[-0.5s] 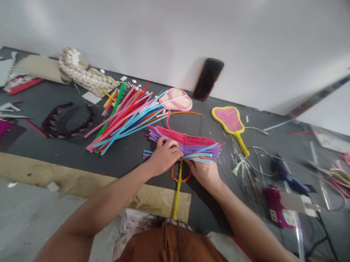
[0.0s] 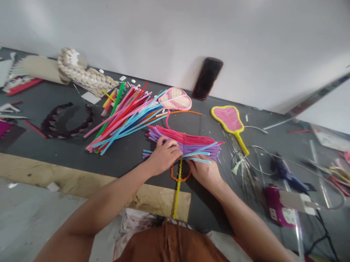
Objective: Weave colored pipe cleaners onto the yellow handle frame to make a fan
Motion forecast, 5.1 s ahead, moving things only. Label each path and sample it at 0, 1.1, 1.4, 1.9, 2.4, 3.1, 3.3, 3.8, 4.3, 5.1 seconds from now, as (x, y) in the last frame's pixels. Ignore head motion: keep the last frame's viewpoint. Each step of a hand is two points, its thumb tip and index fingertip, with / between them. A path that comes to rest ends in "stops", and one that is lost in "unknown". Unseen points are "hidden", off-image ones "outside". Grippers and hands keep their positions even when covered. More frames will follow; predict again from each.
right hand: (189, 158)/(187, 158) (185, 155)/(186, 160) (186, 155)/(186, 159) (187, 154)/(185, 157) (195, 153)/(191, 155) (189, 158)/(187, 162) (190, 160)/(188, 163) (184, 159)/(182, 157) (186, 156)/(183, 156) (184, 155)/(184, 155)

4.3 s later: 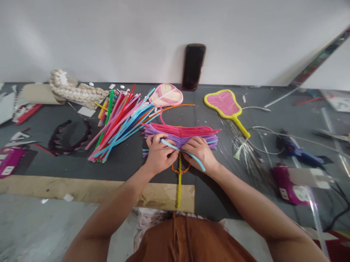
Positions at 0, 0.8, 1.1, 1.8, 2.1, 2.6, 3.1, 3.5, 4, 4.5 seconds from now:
left hand: (177, 150)/(177, 153) (178, 148)/(179, 151) (178, 147)/(179, 148) (174, 148)/(180, 149) (176, 150)/(178, 151) (173, 149)/(177, 151) (174, 150)/(177, 151) (174, 150)/(177, 151) (171, 152)/(175, 151) (180, 163)/(180, 151)
right hand: (184, 151)/(181, 151) (182, 150)/(182, 149) (183, 149)/(181, 149) (188, 151)/(186, 155) (187, 152)/(185, 155) (218, 152)/(207, 147) (183, 151)/(178, 147) (183, 150)/(179, 150) stops

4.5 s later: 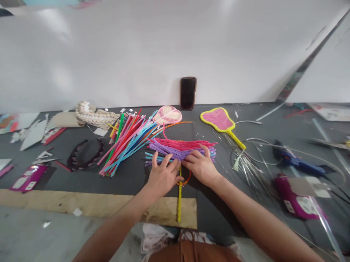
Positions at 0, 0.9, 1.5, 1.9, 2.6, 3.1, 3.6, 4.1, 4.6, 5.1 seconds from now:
left hand: (182, 175)/(182, 164) (179, 171)/(181, 164) (180, 169)/(177, 171) (179, 169)/(178, 170) (178, 167)/(182, 165) (175, 168)/(183, 165) (170, 163)/(178, 160) (179, 166)/(182, 156) (140, 155)/(142, 150) (124, 154)/(124, 155)
right hand: (186, 163)/(182, 164) (191, 160)/(188, 160) (183, 161)/(186, 163) (184, 160)/(187, 163) (187, 161)/(185, 162) (189, 160)/(185, 163) (194, 159)/(186, 157) (178, 181)/(180, 160) (209, 152)/(204, 160) (210, 154)/(207, 161)

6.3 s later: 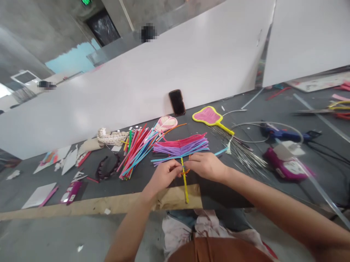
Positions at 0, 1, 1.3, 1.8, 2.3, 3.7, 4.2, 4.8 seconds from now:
light blue pipe cleaner: (190, 163) (198, 153) (198, 152) (185, 156) (179, 158) (183, 154) stops
left hand: (180, 164)/(180, 168) (180, 160)/(181, 159) (177, 159)/(179, 159) (175, 156)/(176, 159) (159, 154)/(163, 156) (179, 157)/(180, 158) (179, 157)/(181, 158) (156, 151)/(161, 148)
right hand: (188, 163)/(186, 164) (197, 152)/(197, 156) (197, 152)/(198, 155) (186, 174)/(180, 173) (187, 176)/(184, 175) (188, 157)/(188, 156) (187, 155)/(189, 157) (185, 155)/(187, 157)

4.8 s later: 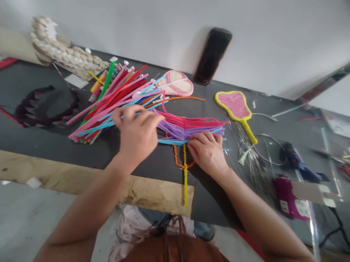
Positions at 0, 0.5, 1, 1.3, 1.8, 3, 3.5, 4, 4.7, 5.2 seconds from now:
light blue pipe cleaner: (183, 143) (182, 145) (184, 143) (183, 143) (184, 142) (186, 141) (192, 144) (194, 142) (191, 141) (191, 140)
left hand: (153, 123)/(163, 120) (143, 139)/(144, 135) (163, 143)/(164, 136) (165, 148)/(172, 144) (177, 145)/(180, 141) (180, 143)/(186, 144) (179, 142)/(184, 145) stops
right hand: (189, 143)/(189, 146) (189, 142)/(188, 145) (190, 141)/(186, 143) (189, 141)/(186, 144) (189, 141)/(187, 143) (188, 141)/(187, 143) (237, 150)/(231, 143) (223, 147)/(222, 146) (212, 147)/(210, 143) (200, 144)/(201, 140)

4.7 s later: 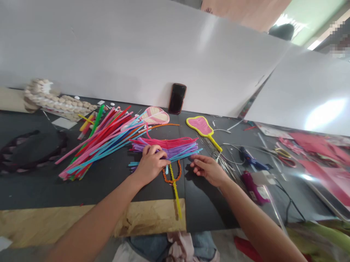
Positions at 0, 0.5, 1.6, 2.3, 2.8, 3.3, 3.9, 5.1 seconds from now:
right hand: (192, 160)/(191, 158) (183, 160)/(183, 157) (181, 161)/(180, 160) (180, 156)/(178, 157) (177, 156)/(176, 157) (177, 157)/(175, 159) (173, 159)/(170, 161) (171, 159)/(170, 162)

